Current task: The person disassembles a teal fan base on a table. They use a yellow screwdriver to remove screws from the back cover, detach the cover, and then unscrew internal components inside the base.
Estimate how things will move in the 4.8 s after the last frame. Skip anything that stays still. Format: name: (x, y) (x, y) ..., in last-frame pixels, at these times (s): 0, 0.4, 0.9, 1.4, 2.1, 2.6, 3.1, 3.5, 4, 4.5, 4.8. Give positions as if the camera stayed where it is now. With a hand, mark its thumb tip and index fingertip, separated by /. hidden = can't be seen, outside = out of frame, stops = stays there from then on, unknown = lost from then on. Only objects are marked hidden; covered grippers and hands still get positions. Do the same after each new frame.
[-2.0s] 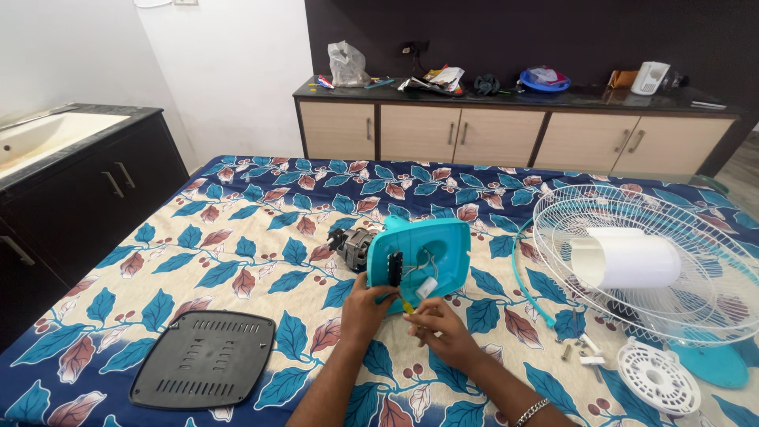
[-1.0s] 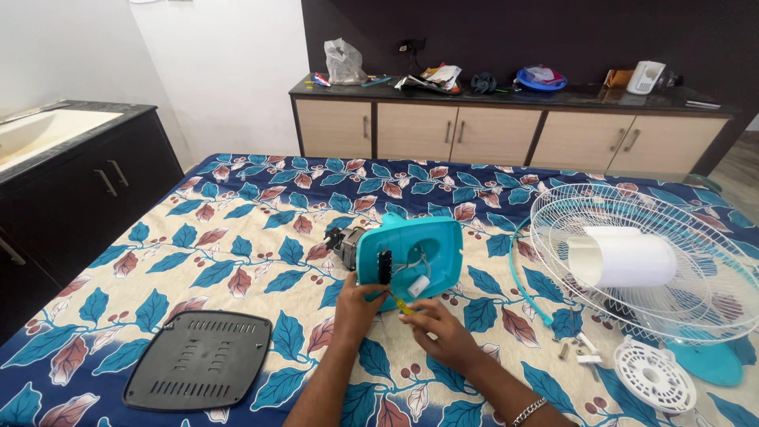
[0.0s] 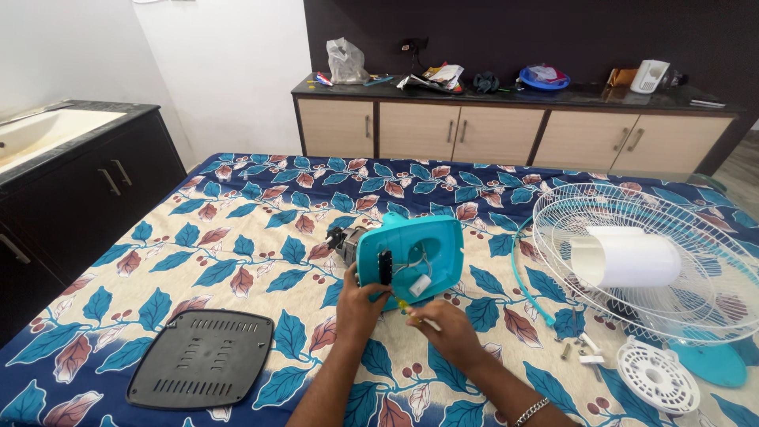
yellow screwdriver: (409, 310) (401, 314) (451, 296) (451, 291) (450, 284) (439, 296) (441, 298) (437, 300) (462, 261) (465, 271) (464, 275)
black switch block: (385, 267) (385, 267) (385, 267) (385, 267) (385, 267) (385, 267) (385, 267) (385, 267) (380, 266) (373, 263) (370, 263)
left hand: (390, 296)/(387, 287) (390, 295)/(386, 288) (388, 295)/(388, 289) (396, 292)/(384, 290) (391, 287)/(378, 283) (292, 303)/(288, 299) (258, 341)/(252, 341) (278, 305)/(274, 300) (390, 274)/(363, 256) (383, 266)/(364, 261) (378, 267)/(361, 263)
right hand: (410, 327)/(413, 316) (407, 337)/(399, 322) (459, 287)/(449, 279) (457, 277)/(447, 274) (447, 279)/(440, 279) (429, 295)/(429, 294) (430, 295)/(430, 295) (422, 298)/(429, 303) (443, 258)/(462, 247) (451, 271)/(459, 269) (449, 272)/(459, 273)

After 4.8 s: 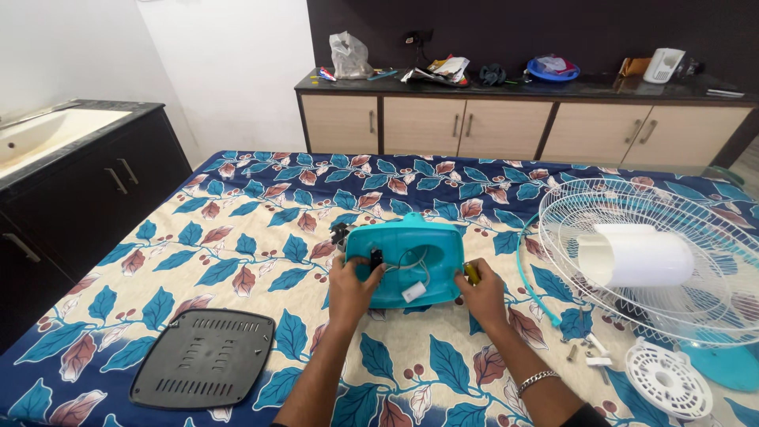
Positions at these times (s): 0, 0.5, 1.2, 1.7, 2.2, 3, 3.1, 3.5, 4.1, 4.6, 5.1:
yellow screwdriver: (472, 274) (470, 273) (470, 275) (467, 282) (415, 314) (475, 304) (497, 294) (497, 309) (498, 314) (496, 314) (496, 307)
black switch block: (376, 262) (374, 260) (370, 261) (379, 291) (389, 293) (391, 286) (394, 287) (399, 288) stops
white capacitor: (414, 292) (414, 292) (414, 292) (414, 292) (428, 301) (444, 311) stops
left hand: (384, 267)/(367, 263) (382, 268)/(362, 256) (384, 259)/(360, 260) (379, 275)/(369, 285) (391, 285)/(377, 274) (392, 279)/(394, 269) (393, 281)/(395, 270) (397, 284)/(399, 273) (393, 281)/(397, 271) (395, 283)/(395, 271) (396, 286)/(398, 263)
right hand: (457, 272)/(467, 272) (453, 271)/(464, 273) (455, 272)/(460, 251) (449, 274)/(459, 273) (412, 321)/(410, 292) (462, 307)/(463, 297) (482, 298)/(482, 292) (502, 317)/(498, 298) (542, 324)/(548, 317) (489, 318)/(492, 301) (489, 316)/(490, 300)

